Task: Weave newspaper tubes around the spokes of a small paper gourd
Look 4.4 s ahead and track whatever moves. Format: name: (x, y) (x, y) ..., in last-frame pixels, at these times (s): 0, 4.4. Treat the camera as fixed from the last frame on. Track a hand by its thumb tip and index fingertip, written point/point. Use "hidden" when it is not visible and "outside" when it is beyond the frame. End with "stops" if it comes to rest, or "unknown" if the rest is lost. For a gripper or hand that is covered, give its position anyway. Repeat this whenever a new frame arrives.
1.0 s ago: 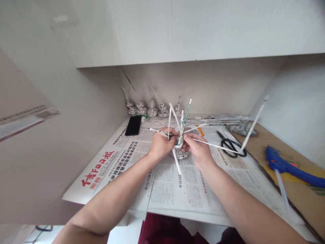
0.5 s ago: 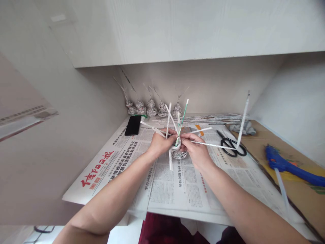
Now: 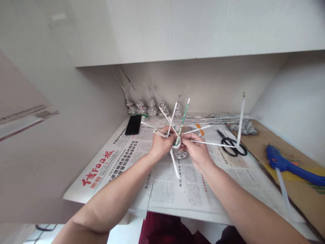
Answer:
unfinished woven paper gourd with spokes: (178, 148) (186, 140)
left hand: (177, 134)/(177, 135) (162, 125)/(155, 122)
right hand: (180, 137)/(181, 138) (191, 130)/(189, 131)

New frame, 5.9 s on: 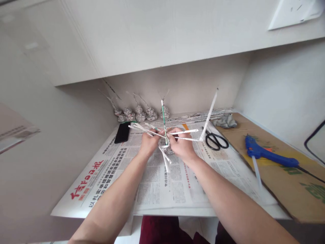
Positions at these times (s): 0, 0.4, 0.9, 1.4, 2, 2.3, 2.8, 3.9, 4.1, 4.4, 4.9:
left hand: (166, 131)/(164, 134) (158, 144)/(162, 133) (163, 143)/(165, 135) (165, 138)/(164, 136) (165, 135)/(163, 136) (164, 136)/(164, 135) (167, 136)/(166, 135) (163, 137)/(165, 135) (165, 135)/(165, 134) (167, 135)/(164, 133) (164, 136)/(165, 132)
right hand: (168, 134)/(169, 136) (169, 134)/(169, 136) (167, 135)/(168, 137) (166, 136)/(167, 136) (168, 135)/(170, 135) (165, 139)/(166, 137) (171, 131)/(173, 132) (168, 133)/(170, 135) (169, 134)/(171, 133) (168, 135)/(169, 135) (166, 136)/(169, 135)

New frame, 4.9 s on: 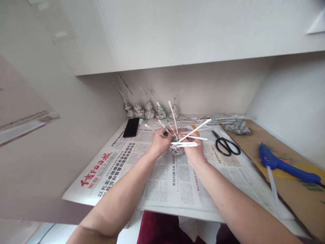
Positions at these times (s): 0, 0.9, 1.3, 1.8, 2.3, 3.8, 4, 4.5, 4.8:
left hand: (176, 135)/(177, 131) (174, 131)/(172, 133) (175, 131)/(172, 134) (177, 133)/(175, 132) (172, 135)/(173, 130) (179, 136)/(180, 135) (179, 137)/(181, 136) (183, 139)/(181, 139) (184, 143)/(179, 141)
right hand: (178, 135)/(181, 135) (177, 135)/(180, 136) (178, 134)/(180, 135) (178, 133)/(179, 136) (177, 137)/(176, 130) (183, 128)/(184, 131) (184, 128)/(185, 131) (184, 128)/(185, 131) (182, 130)/(183, 132)

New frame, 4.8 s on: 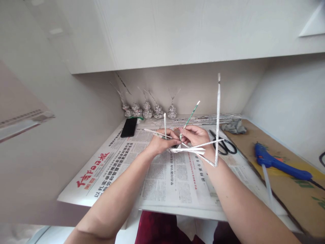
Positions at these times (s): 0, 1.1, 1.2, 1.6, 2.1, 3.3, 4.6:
left hand: (182, 142)/(177, 140) (177, 137)/(173, 135) (176, 136)/(172, 135) (174, 134)/(169, 134) (168, 132)/(164, 130) (172, 133)/(167, 133) (169, 129)/(168, 130)
right hand: (180, 129)/(181, 131) (178, 135)/(183, 140) (178, 136)/(182, 140) (176, 134)/(175, 132) (178, 131)/(177, 129) (174, 134)/(173, 136) (176, 131)/(176, 132)

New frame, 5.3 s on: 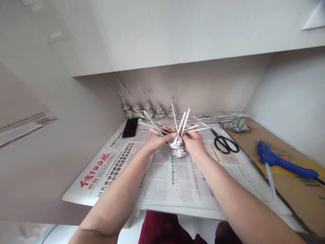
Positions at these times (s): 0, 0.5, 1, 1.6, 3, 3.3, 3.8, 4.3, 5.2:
left hand: (177, 134)/(175, 132) (167, 145)/(175, 133) (171, 140)/(174, 135) (173, 133)/(169, 132) stops

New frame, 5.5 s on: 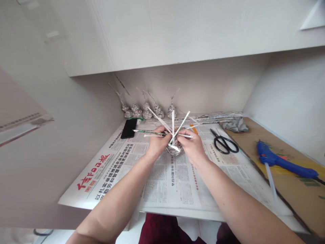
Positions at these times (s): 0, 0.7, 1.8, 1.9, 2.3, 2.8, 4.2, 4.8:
left hand: (173, 133)/(173, 132) (168, 131)/(168, 133) (170, 132)/(169, 133) (170, 132)/(170, 133) (175, 134)/(176, 134) (174, 134)/(173, 134) (175, 135)/(176, 132) (180, 136)/(176, 135)
right hand: (176, 135)/(176, 135) (175, 133)/(179, 133) (176, 134)/(180, 135) (175, 133)/(179, 134) (177, 134)/(179, 135) (177, 133)/(179, 137) (179, 136)/(178, 133) (184, 128)/(186, 131)

